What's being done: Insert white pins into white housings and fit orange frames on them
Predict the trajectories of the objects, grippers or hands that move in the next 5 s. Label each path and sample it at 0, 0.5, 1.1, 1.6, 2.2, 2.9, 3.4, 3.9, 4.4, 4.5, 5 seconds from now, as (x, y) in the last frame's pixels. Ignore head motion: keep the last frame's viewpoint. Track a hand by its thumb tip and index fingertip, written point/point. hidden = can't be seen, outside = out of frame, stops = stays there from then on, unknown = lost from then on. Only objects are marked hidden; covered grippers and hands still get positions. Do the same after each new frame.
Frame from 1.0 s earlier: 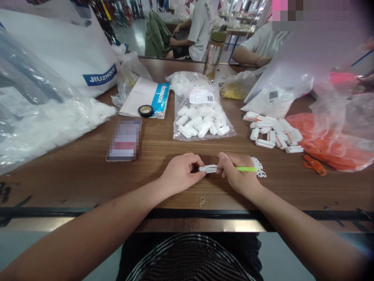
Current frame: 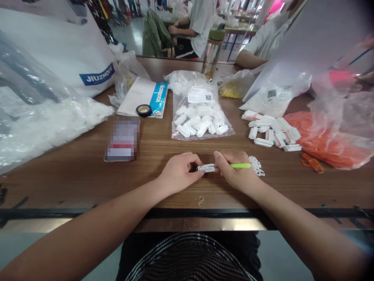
green-handled pick tool: (235, 165) (240, 164) (244, 164) (237, 168) (247, 164) (238, 166) (240, 164) (244, 165) (238, 163) (237, 165) (241, 166)
right hand: (216, 154)/(220, 172) (219, 152)/(220, 170) (221, 152)/(221, 171) (216, 156)/(220, 174) (223, 150)/(223, 169) (217, 153)/(220, 171) stops

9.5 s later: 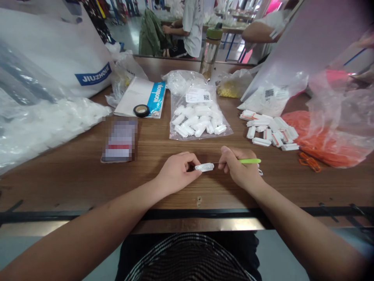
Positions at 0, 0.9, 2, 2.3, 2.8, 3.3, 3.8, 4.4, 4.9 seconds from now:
green-handled pick tool: (244, 162) (244, 163) (241, 162) (245, 163) (244, 163) (236, 166) (245, 161) (243, 161) (250, 159)
right hand: (222, 148)/(222, 167) (221, 151)/(222, 170) (220, 150)/(221, 170) (222, 151)/(223, 170) (221, 150)/(223, 170) (215, 155)/(221, 173) (222, 149)/(224, 169) (221, 150)/(223, 169) (224, 148)/(225, 168)

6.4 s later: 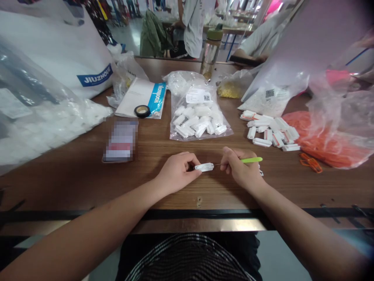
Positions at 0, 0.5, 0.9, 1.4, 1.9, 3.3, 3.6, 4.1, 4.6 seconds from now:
white plastic housing: (205, 167) (205, 167) (205, 167) (204, 167) (204, 167) (204, 167) (202, 164) (199, 160) (200, 160)
green-handled pick tool: (245, 161) (244, 162) (242, 163) (246, 162) (241, 161) (286, 179) stops
left hand: (200, 171)/(199, 170) (200, 171)/(200, 170) (200, 172)/(200, 170) (200, 172)/(199, 170) (200, 171)/(199, 170) (207, 175)/(208, 163) (204, 169)/(204, 163) (201, 165)/(201, 159) (201, 165)/(201, 159)
right hand: (223, 148)/(224, 167) (221, 150)/(223, 169) (221, 150)/(222, 169) (223, 148)/(224, 167) (221, 148)/(222, 167) (275, 168)/(263, 163) (317, 165)/(309, 160) (320, 166)/(321, 170) unknown

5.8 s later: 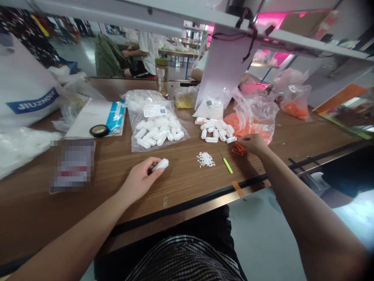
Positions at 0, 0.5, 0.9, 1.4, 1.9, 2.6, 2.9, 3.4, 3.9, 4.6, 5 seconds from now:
orange plastic frame: (238, 146) (237, 150) (223, 146) (214, 154) (213, 152) (216, 150) (217, 152) (197, 145) (168, 155) (167, 158) (168, 158)
left hand: (162, 169)/(163, 164) (162, 169)/(163, 164) (162, 168)/(163, 164) (162, 168)/(163, 164) (162, 168)/(162, 163) (161, 168)/(162, 164) (160, 167)/(160, 162) (165, 163)/(167, 155) (166, 162)/(165, 156) (168, 165)/(166, 158) (168, 167)/(167, 159)
right hand: (238, 142)/(240, 144) (236, 147)/(237, 148) (226, 147)/(227, 150) (220, 147)/(219, 149) (217, 153)/(217, 155) (217, 151)/(215, 149) (216, 149)/(217, 151) (197, 145)/(199, 149) (171, 157)/(173, 161) (169, 161)/(170, 164) (169, 160)/(172, 164)

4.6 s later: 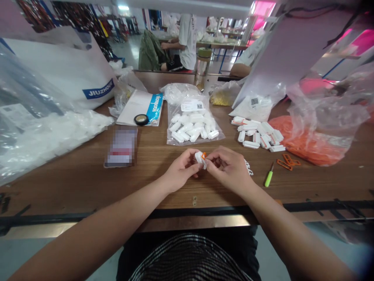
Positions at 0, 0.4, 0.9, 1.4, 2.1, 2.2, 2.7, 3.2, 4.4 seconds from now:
right hand: (207, 161)/(207, 165) (207, 160)/(208, 164) (206, 161)/(204, 158) (208, 159)/(202, 157) (205, 162)/(205, 161) stops

